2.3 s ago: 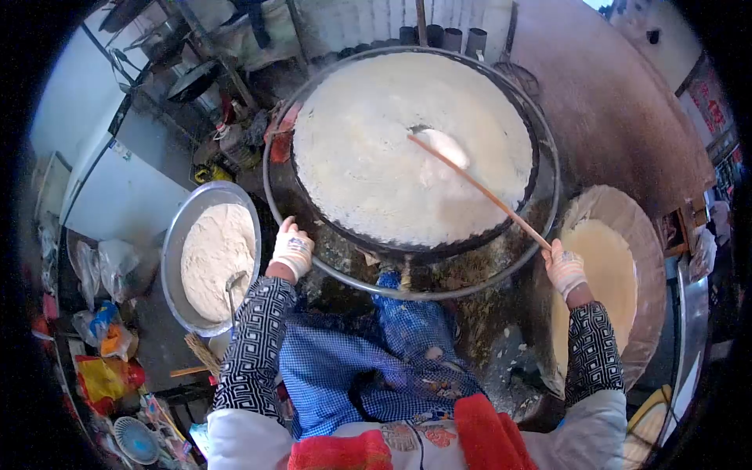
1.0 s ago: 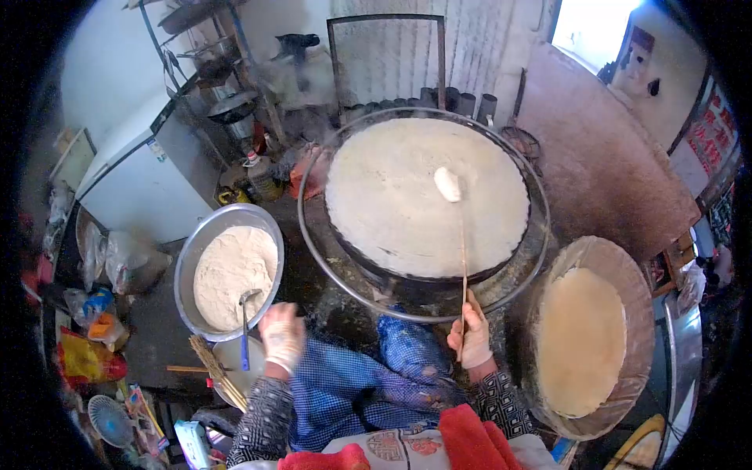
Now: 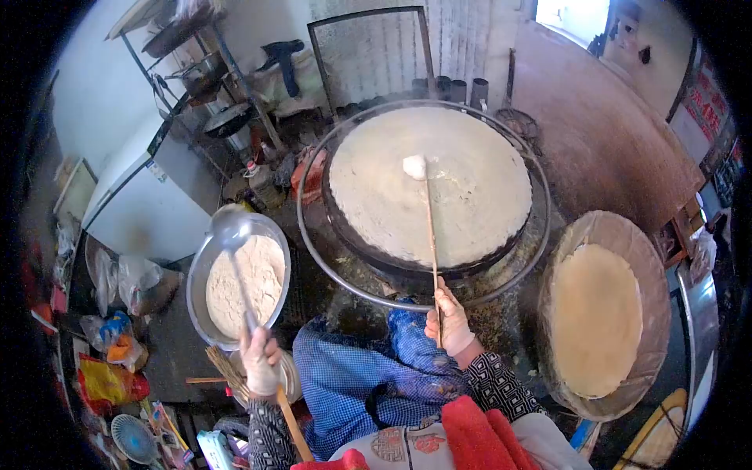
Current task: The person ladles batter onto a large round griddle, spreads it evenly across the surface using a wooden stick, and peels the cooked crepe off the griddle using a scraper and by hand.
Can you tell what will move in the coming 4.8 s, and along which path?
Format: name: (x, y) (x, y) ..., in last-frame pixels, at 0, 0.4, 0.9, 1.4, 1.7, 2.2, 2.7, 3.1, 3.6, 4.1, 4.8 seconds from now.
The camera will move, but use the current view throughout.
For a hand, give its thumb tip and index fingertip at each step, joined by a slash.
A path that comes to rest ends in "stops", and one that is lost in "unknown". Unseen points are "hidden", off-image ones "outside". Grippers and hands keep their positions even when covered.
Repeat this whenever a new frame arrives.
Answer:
narrow wooden spreading stick: (432, 247) (460, 269) (407, 255) (419, 279) (482, 212) (375, 253) (436, 238) (371, 252) (428, 217) (368, 261) (497, 177)
metal ladle with blue handle: (241, 280) (387, 193) (365, 213) (259, 304) (256, 317) (260, 326) stops
large round rotating griddle with ring rail: (427, 200) (427, 200) (427, 200) (427, 200) (427, 200) (424, 203) (421, 205) (414, 207) (412, 211) (411, 211) (415, 207)
left hand: (259, 332)/(248, 314) (396, 248)/(378, 224) (368, 236)/(373, 238) (254, 327)/(260, 332) (257, 330)/(244, 319) (316, 288)/(306, 266) (333, 283)/(329, 279) (402, 325)/(395, 313) (412, 321)/(404, 310) (436, 320)/(435, 307) (335, 280)/(335, 283)
right hand: (440, 293)/(437, 281) (454, 321)/(451, 307) (432, 316)/(430, 300) (487, 333)/(470, 322) (518, 269)/(521, 252) (414, 311)/(416, 292) (456, 306)/(459, 287) (416, 323)/(415, 305) (480, 269)/(476, 248) (421, 322)/(421, 304) (531, 229)/(530, 215)

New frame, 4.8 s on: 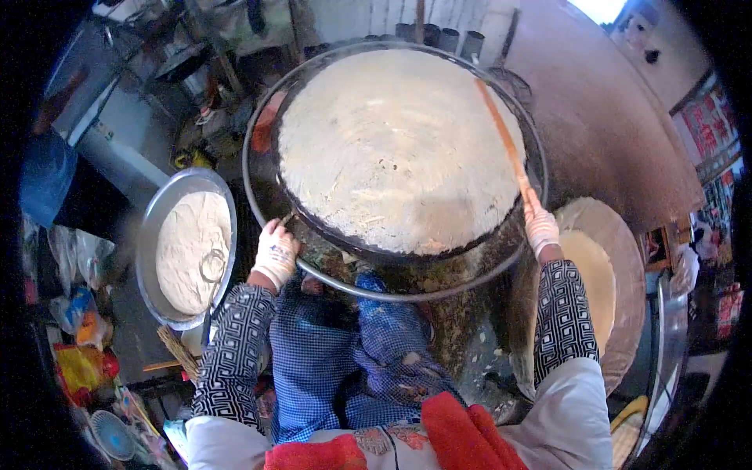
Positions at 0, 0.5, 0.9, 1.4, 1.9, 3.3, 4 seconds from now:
narrow wooden spreading stick: (506, 143) (481, 176) (208, 419) (166, 453) stops
wide wooden spreading stick: (246, 462) (246, 462) (246, 462) (228, 456) (280, 434) (211, 361) (287, 452)
large round rotating griddle with ring rail: (397, 164) (369, 172) (285, 253) stops
left hand: (291, 247)/(292, 250) (280, 221)/(278, 222) (416, 360)/(411, 348) (259, 443)/(262, 438) (276, 455)/(282, 457) (246, 426)/(244, 420) (319, 450)/(314, 426)
right hand: (527, 207)/(528, 190) (516, 237)/(521, 218) (397, 415)/(398, 394) (248, 413)/(250, 409) outside (363, 437)/(351, 396) outside/(413, 467)

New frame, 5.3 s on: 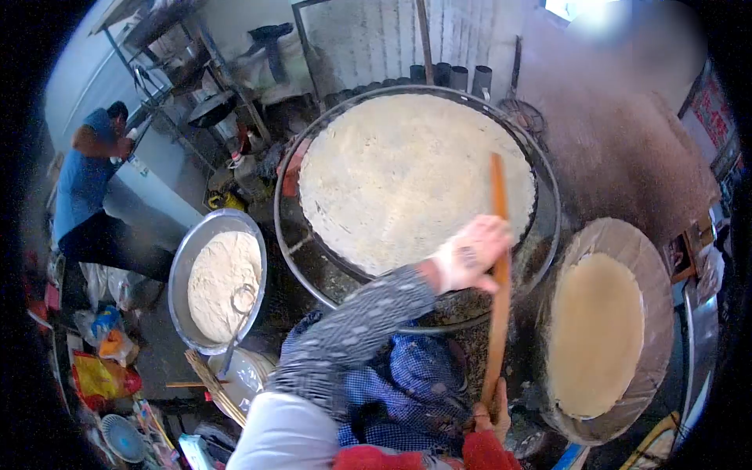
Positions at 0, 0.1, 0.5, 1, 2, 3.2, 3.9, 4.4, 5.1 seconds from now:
wide wooden spreading stick: (501, 288) (501, 284) (373, 265) (498, 293) (385, 276) (454, 312) (512, 282) (380, 261) (507, 302)
left hand: (494, 293)/(507, 231) (494, 282)/(506, 233) (360, 251)/(351, 205) (493, 308)/(501, 242) (318, 298)/(309, 273) (448, 300)/(453, 250) (503, 285)/(518, 234) (368, 242)/(359, 200) (503, 299)/(509, 253)
right hand: (469, 399)/(486, 376) (476, 382)/(490, 363) (407, 347)/(408, 324) (481, 417)/(501, 393) (421, 376)/(428, 347) (460, 398)/(463, 378) (485, 387)/(501, 368) (411, 333)/(409, 311) (505, 400)/(507, 378)

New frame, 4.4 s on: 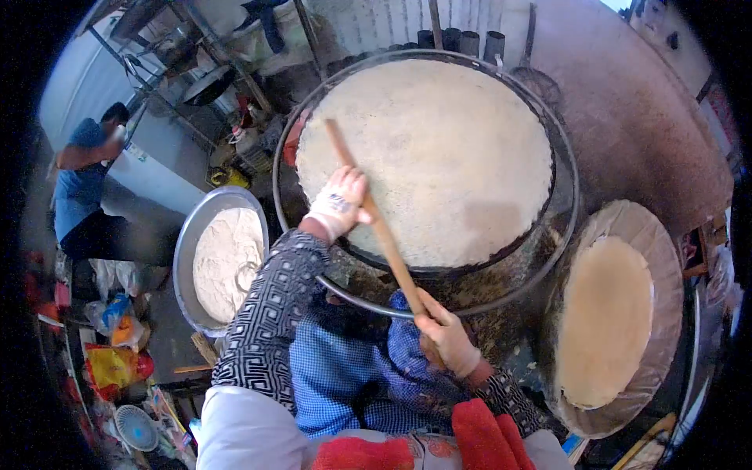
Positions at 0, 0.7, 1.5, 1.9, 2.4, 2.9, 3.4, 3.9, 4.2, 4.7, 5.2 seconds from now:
wide wooden spreading stick: (385, 241) (513, 282) (441, 254) (414, 269) (534, 265) (388, 239) (550, 251) (307, 371) (302, 366) (273, 348) (273, 348)
straw hand brush: (206, 349) (206, 349) (206, 349) (206, 349) (206, 349) (206, 349) (206, 349) (206, 349) (206, 349) (216, 375) (219, 403)
large round rotating griddle with ring rail: (424, 176) (424, 176) (422, 179) (426, 178) (423, 175) (423, 175) (405, 178) (399, 170) stops
left hand: (372, 220)/(362, 175) (514, 284)/(523, 235) (340, 295)/(333, 275) (411, 323)/(400, 307) (530, 280)/(553, 225) (378, 251)/(361, 201) (348, 314)/(334, 301) (432, 401)/(434, 383) (403, 402)/(402, 393) (238, 408)/(217, 406) (252, 440)/(227, 434)
right hand: (417, 320)/(415, 295) (511, 391)/(514, 367) (500, 357)/(506, 329) (451, 381)/(461, 354) (514, 388)/(531, 366) (431, 344)/(434, 314) (543, 350)/(544, 340) (361, 450)/(356, 418) (316, 436)/(304, 402) (264, 418)/(253, 415) (188, 392)/(190, 382)

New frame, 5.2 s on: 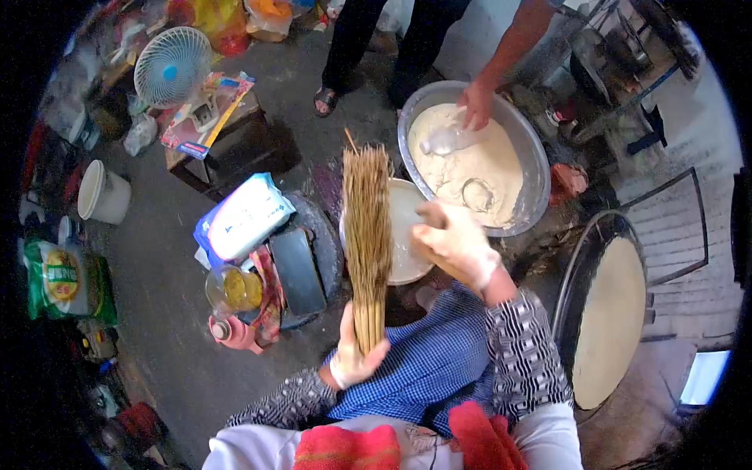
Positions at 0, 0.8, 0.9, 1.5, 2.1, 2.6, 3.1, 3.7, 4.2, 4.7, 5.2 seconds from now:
long orange wooden stick: (350, 140) (435, 221) (475, 247) (603, 372) (593, 422) (512, 383) hidden hidden hidden hidden hidden
straw hand brush: (368, 244) (379, 220) (381, 204) (380, 205) (372, 211) stops
blue scraper: outside outside outside outside outside outside outside outside outside (569, 376) (576, 365)
large round rotating griddle with ring rail: (602, 315) (602, 315) (602, 315) (602, 315) (592, 327) (586, 324) (586, 324) (586, 324) (586, 324) (586, 324) (600, 317)
left hand: (387, 343)/(353, 298) (396, 296)/(363, 262) (390, 271)/(367, 237) (395, 264)/(384, 234) (543, 379)/(537, 369) (496, 413)/(508, 404) (504, 379)/(508, 374) (526, 426)/(532, 421) (525, 423)/(534, 423) (567, 264)/(589, 254) (553, 256)/(550, 250)
right hand: (416, 226)/(421, 216) (456, 207)/(459, 201) (505, 259)/(493, 250) outside/(573, 452) (557, 443)/(568, 439) (522, 433)/(526, 419) (448, 397)/(472, 366) outside outside (569, 382)/(576, 377) (580, 372)/(584, 368)

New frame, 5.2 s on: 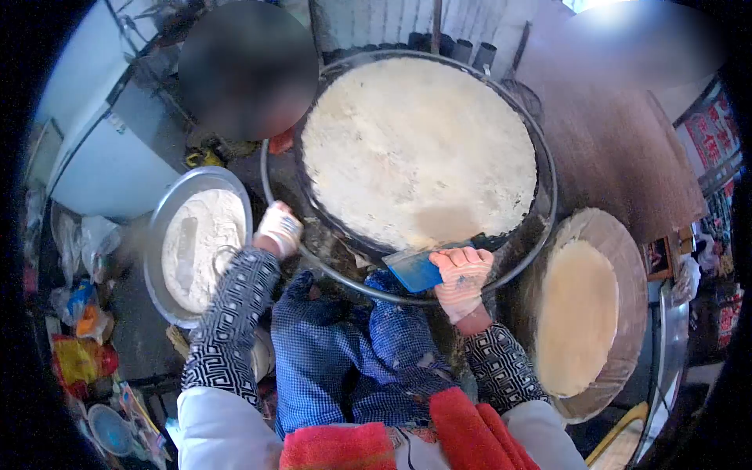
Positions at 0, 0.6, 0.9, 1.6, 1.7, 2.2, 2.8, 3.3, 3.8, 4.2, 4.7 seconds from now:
blue scraper: (425, 267) (442, 300) (436, 299) (426, 299) (425, 300) (410, 292) (419, 297) (441, 344) (451, 329) (448, 314) (456, 314)
large round rotating griddle with ring rail: (414, 169) (429, 194) (429, 194) (429, 194) (429, 194) (429, 194) (455, 222) (458, 229) (475, 236) (480, 239) (491, 261)
large thin crepe: (418, 153) (418, 153) (418, 153) (430, 152) (433, 153) (447, 155) (462, 170) (461, 171) (459, 169) (474, 174) (487, 190)
left hand: (287, 236)/(282, 236) (385, 380)/(376, 351) (362, 374)/(348, 349) (360, 379)/(346, 358) (363, 380)/(351, 360) (308, 364)/(294, 345) (294, 236)/(303, 213) (377, 330)/(371, 327) (415, 367)/(416, 347) (380, 344)/(365, 327) (472, 417)/(480, 403)
right hand: (439, 265)/(435, 258) (444, 266)/(445, 266) (447, 269)/(447, 269) (446, 267)/(443, 263) (445, 264)/(443, 261) (429, 266)/(421, 252) (440, 266)/(427, 253) (466, 303)/(454, 299) (451, 292)/(447, 278) (450, 276)/(446, 264) (457, 280)/(455, 265)

